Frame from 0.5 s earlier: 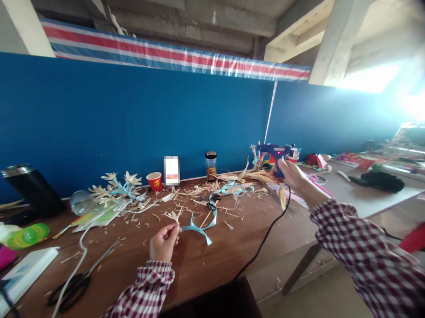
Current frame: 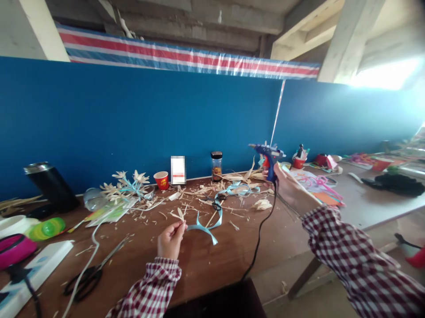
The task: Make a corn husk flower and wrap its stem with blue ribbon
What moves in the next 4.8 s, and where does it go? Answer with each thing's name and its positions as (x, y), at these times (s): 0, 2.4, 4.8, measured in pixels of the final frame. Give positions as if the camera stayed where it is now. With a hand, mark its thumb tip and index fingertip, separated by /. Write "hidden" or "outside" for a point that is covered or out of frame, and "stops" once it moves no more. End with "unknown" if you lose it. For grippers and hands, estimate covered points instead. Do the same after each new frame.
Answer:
blue hot glue gun: (270, 157) (208, 204) (211, 213)
corn husk flower: (181, 216) (171, 232) (170, 248)
left hand: (186, 223)/(185, 222) (203, 226)/(198, 222) (204, 238)/(202, 233)
right hand: (274, 164)/(267, 169) (256, 190)/(252, 190) (266, 214)/(262, 215)

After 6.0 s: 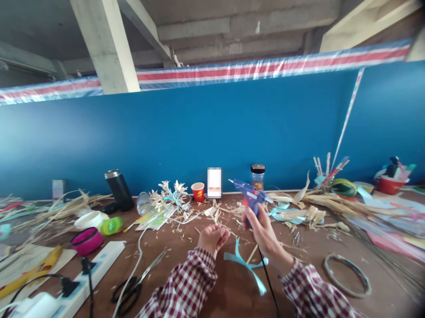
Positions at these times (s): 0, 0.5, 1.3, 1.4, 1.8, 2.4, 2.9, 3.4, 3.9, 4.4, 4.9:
blue hot glue gun: (251, 196) (249, 212) (249, 217) (248, 215) (240, 222) stops
left hand: (226, 226)/(224, 226) (221, 221)/(219, 219) (215, 224)/(213, 221) (216, 224)/(214, 222) (216, 223)/(213, 223) (217, 223)/(215, 226) stops
right hand: (248, 208)/(248, 212) (252, 218)/(250, 231) (248, 224)/(248, 236) (248, 224)/(249, 233) (244, 228)/(244, 243) (242, 233)/(243, 245) stops

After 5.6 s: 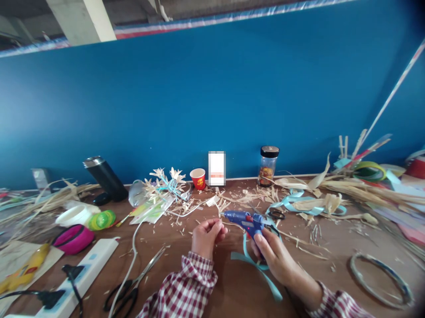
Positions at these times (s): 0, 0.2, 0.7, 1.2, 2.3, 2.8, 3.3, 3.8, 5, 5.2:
blue hot glue gun: (250, 223) (249, 223) (249, 224) (250, 223) (251, 222) (251, 223) (250, 223) (251, 223) (379, 279) (374, 272)
right hand: (255, 234)/(257, 249) (254, 233)/(256, 248) (254, 233)/(255, 247) (255, 234)/(255, 248) (256, 232)/(257, 247) (256, 232)/(256, 247) (256, 231)/(257, 247) (256, 232)/(257, 247) (390, 301)/(400, 292) (383, 290)/(394, 285)

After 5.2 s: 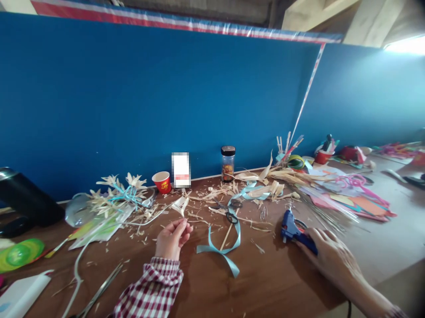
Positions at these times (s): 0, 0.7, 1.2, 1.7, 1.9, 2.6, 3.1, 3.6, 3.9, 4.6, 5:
blue hot glue gun: (294, 231) (303, 226) (300, 223) stops
corn husk flower: (181, 207) (181, 207) (185, 209) (188, 210) (189, 211) (199, 216) stops
light blue ribbon strip: (220, 253) (220, 253) (207, 246) (215, 247) stops
left hand: (186, 221)/(186, 220) (188, 220)/(187, 220) (191, 222)/(190, 222) (191, 221)/(187, 221) (192, 222)/(189, 222) (201, 229)/(198, 221) (201, 228)/(199, 223) (201, 228)/(198, 222) (201, 228)/(199, 222) (197, 233)/(200, 223) (199, 226)/(201, 226)
right hand: (300, 242)/(305, 237) (308, 242)/(312, 228) (211, 251)/(212, 249) (204, 219)/(201, 220) (207, 214)/(207, 219) (205, 218)/(204, 223) (205, 219)/(204, 224) (204, 219)/(200, 222) (203, 221)/(200, 225) stops

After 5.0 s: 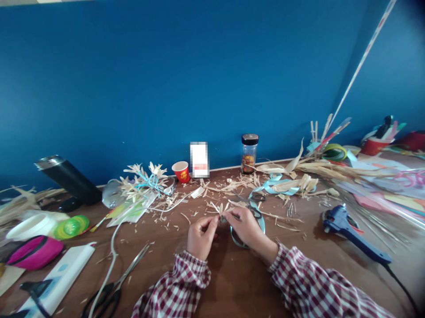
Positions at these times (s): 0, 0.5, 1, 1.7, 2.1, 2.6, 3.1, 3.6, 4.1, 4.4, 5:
corn husk flower: (219, 210) (218, 211) (216, 211) (214, 211) (214, 212) (212, 211) (213, 214) (210, 210) (205, 208) (209, 209) (208, 207)
light blue ribbon strip: (234, 239) (235, 240) (230, 221) (230, 220) (229, 222) (228, 223) (228, 223) (228, 223) (213, 217) (218, 215) (219, 211)
left hand: (219, 218)/(221, 218) (219, 219)/(218, 217) (219, 218)/(216, 218) (217, 219)/(215, 218) (218, 221)/(215, 220) (217, 219)/(217, 220) (216, 221)/(216, 222) (213, 216)/(213, 218) (207, 213)/(207, 215) (212, 215)/(210, 215) (210, 214)/(211, 215)
right hand: (224, 212)/(221, 219) (223, 214)/(219, 221) (225, 222)/(214, 219) (221, 218)/(215, 217) (221, 220)/(216, 223) (221, 221)/(211, 219) (221, 220)/(216, 224) (220, 219)/(214, 223) (216, 233)/(212, 230) (217, 228)/(213, 227) (223, 217)/(224, 215)

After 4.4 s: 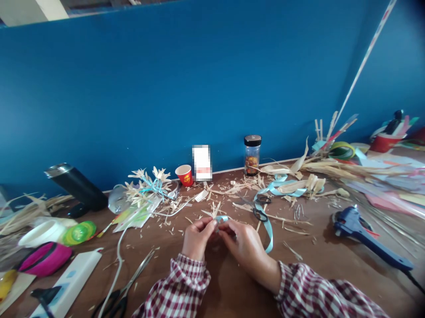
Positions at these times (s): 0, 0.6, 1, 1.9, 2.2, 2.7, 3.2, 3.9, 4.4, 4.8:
corn husk flower: (213, 213) (212, 211) (220, 213) stops
light blue ribbon strip: (222, 219) (224, 216) (233, 224) (235, 223) (234, 223) (234, 225) (234, 224) (234, 225) (233, 227) (225, 226)
left hand: (216, 220)/(215, 219) (215, 218)/(215, 219) (221, 223)/(222, 222) (223, 223)/(224, 219) (224, 224)/(223, 222) (225, 225)/(226, 225) (222, 223)/(223, 222) stops
right hand: (222, 233)/(218, 232) (228, 221)/(229, 219) (227, 224)/(225, 222) (228, 224)/(225, 226) (227, 222)/(226, 227) (226, 225)/(224, 229) (226, 225)/(223, 229) (227, 226)/(225, 232) (226, 226)/(224, 232) (228, 225)/(229, 237)

